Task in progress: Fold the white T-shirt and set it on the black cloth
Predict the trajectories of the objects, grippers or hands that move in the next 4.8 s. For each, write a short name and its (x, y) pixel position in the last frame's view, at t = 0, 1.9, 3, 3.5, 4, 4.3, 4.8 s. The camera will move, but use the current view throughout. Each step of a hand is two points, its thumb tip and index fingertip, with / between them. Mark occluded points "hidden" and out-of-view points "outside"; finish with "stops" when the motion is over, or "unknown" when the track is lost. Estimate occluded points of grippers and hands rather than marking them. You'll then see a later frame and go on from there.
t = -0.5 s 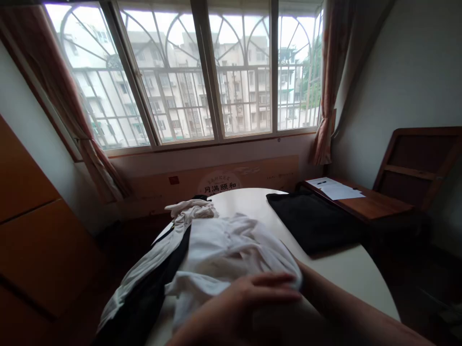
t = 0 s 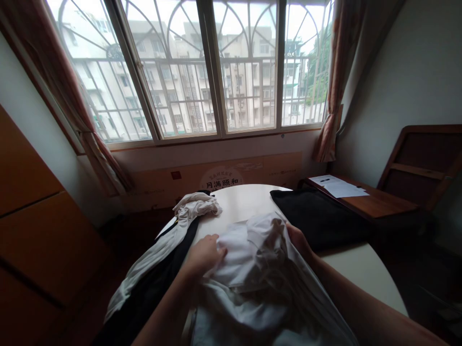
white T-shirt: (256, 274) (274, 275) (259, 287) (262, 293) (264, 301) (267, 299) (270, 304)
left hand: (224, 251)/(220, 244) (177, 329)/(189, 336) (227, 229)/(231, 229) unknown

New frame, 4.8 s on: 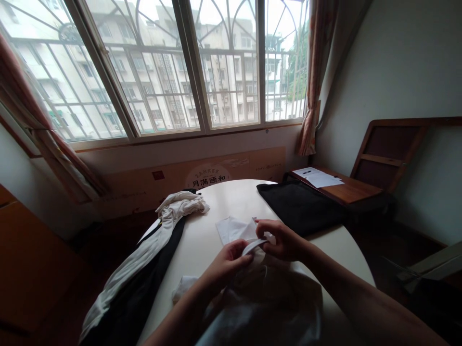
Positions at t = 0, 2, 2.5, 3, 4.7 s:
white T-shirt: (258, 293) (268, 238) (258, 252) (254, 258) (243, 243)
right hand: (265, 246)/(263, 243) outside unknown

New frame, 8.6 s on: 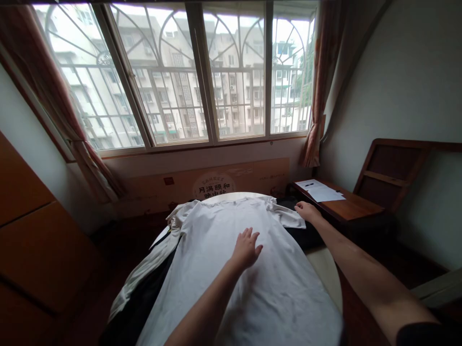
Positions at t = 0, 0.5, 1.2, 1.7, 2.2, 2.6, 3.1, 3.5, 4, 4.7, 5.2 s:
white T-shirt: (238, 264) (236, 244) (236, 244) (236, 246) (237, 246) (237, 245) (238, 245) (236, 243) (237, 250) (237, 251) (237, 246)
right hand: (295, 208)/(297, 207) (288, 211)/(291, 211) (287, 207)/(289, 209) (298, 195)/(300, 196) unknown

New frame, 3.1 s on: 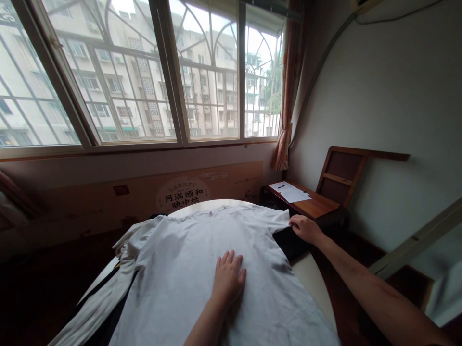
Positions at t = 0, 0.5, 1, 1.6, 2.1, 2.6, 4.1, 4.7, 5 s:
right hand: (294, 226)/(289, 226) (301, 239)/(300, 241) outside outside (320, 259)/(316, 257) (281, 206)/(283, 205) (278, 205)/(271, 193) (250, 207)/(249, 193) (274, 239)/(263, 221)

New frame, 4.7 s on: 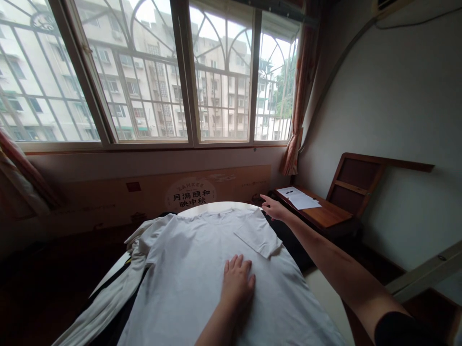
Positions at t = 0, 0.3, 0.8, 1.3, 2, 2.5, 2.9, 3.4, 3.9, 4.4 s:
white T-shirt: (224, 274) (225, 274) (224, 273) (221, 266) (217, 266) (218, 264) (213, 269) (215, 266) (219, 266) (223, 279)
left hand: (252, 276)/(251, 263) (252, 276)/(251, 262) (250, 256)/(249, 242) (260, 211)/(256, 208) (263, 211)/(260, 207) unknown
right hand: (261, 211)/(260, 197) (285, 246)/(273, 226) (283, 243)/(276, 233) (284, 242)/(277, 235) (284, 242)/(279, 241) (285, 242)/(280, 234) (286, 241)/(282, 239) (288, 242)/(286, 244) (289, 236)/(284, 231) (288, 237)/(283, 228)

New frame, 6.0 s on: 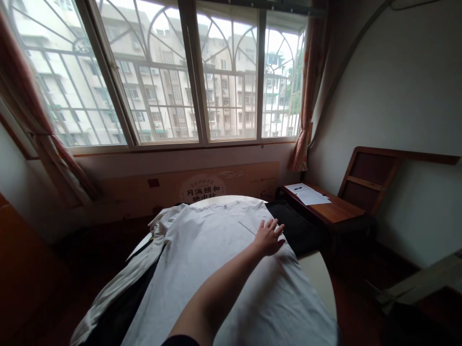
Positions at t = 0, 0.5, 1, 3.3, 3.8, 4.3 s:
white T-shirt: (224, 267) (229, 268) (231, 261) (234, 255) stops
left hand: (285, 240)/(283, 224) (169, 219)/(168, 216) (164, 213)/(162, 215) (171, 247)/(179, 237) (167, 251)/(175, 245) (191, 209)/(188, 206)

